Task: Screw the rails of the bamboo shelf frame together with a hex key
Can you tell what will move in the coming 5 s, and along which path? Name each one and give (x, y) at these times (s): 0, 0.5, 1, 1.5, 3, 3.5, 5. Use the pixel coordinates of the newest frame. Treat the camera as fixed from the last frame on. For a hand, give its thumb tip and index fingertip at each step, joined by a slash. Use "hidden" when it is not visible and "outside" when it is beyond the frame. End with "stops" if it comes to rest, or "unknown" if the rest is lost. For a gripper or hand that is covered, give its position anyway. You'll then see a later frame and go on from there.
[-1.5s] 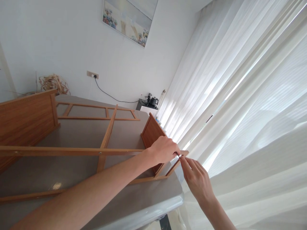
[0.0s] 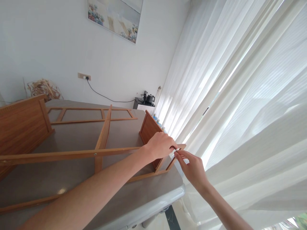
right hand: (177, 154)/(175, 155) (178, 156)/(176, 159) (181, 154)/(178, 160) (176, 153)/(174, 157) (178, 155)/(177, 158) (178, 154)/(178, 161) (179, 153)/(178, 157)

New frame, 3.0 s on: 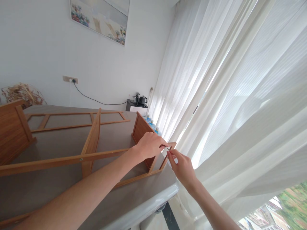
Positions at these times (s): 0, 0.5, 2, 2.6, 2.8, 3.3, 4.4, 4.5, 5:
right hand: (168, 153)/(167, 156) (168, 152)/(169, 158) (169, 150)/(168, 155) (166, 151)/(166, 157) (167, 151)/(167, 155) (168, 151)/(168, 156) (167, 151)/(167, 154) (167, 151)/(167, 153) (175, 151)/(166, 151)

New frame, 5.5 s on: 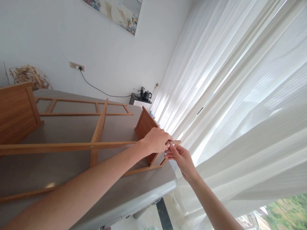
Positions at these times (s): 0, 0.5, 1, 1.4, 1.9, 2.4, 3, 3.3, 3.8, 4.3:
right hand: (172, 144)/(167, 152) (172, 147)/(171, 153) (172, 143)/(166, 151) (172, 149)/(171, 153) (176, 150)/(171, 153) (172, 145)/(167, 151) (172, 148)/(170, 151) (175, 149)/(171, 151) (177, 149)/(171, 146) (172, 145)/(166, 149)

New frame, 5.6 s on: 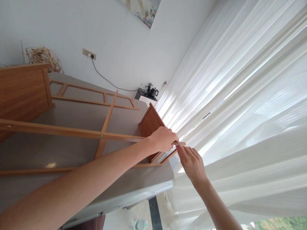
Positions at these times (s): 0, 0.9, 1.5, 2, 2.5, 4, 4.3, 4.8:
small metal hex key: (177, 144) (177, 146) (176, 146) (178, 146) (179, 147) (177, 141) (186, 133) (181, 144)
right hand: (180, 150)/(176, 147) (179, 151)/(176, 148) (180, 151)/(176, 147) (181, 152)/(176, 148) (181, 151)/(178, 148) (180, 144)/(176, 143) (185, 138)/(184, 136) (183, 146)/(180, 145)

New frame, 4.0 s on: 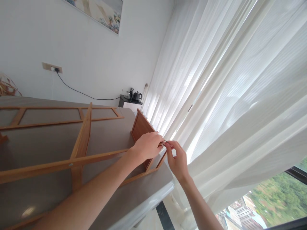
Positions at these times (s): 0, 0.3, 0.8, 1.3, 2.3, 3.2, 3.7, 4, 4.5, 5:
small metal hex key: (165, 142) (173, 131) (169, 144) (165, 147) stops
right hand: (168, 144)/(165, 144) (172, 136)/(171, 135) (172, 146)/(169, 145) (166, 151)/(164, 151) (169, 152)/(167, 151) (167, 152)/(165, 149) (168, 152)/(165, 149) (168, 151)/(166, 147) stops

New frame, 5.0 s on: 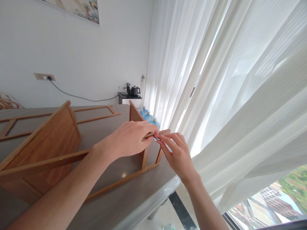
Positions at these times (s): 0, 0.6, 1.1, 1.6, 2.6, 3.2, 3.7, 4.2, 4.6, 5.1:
right hand: (161, 142)/(157, 139) (164, 142)/(157, 137) (164, 143)/(159, 139) (164, 141)/(158, 137) (159, 145)/(157, 146) (162, 143)/(158, 141) (167, 142)/(157, 138) (165, 142)/(159, 138) stops

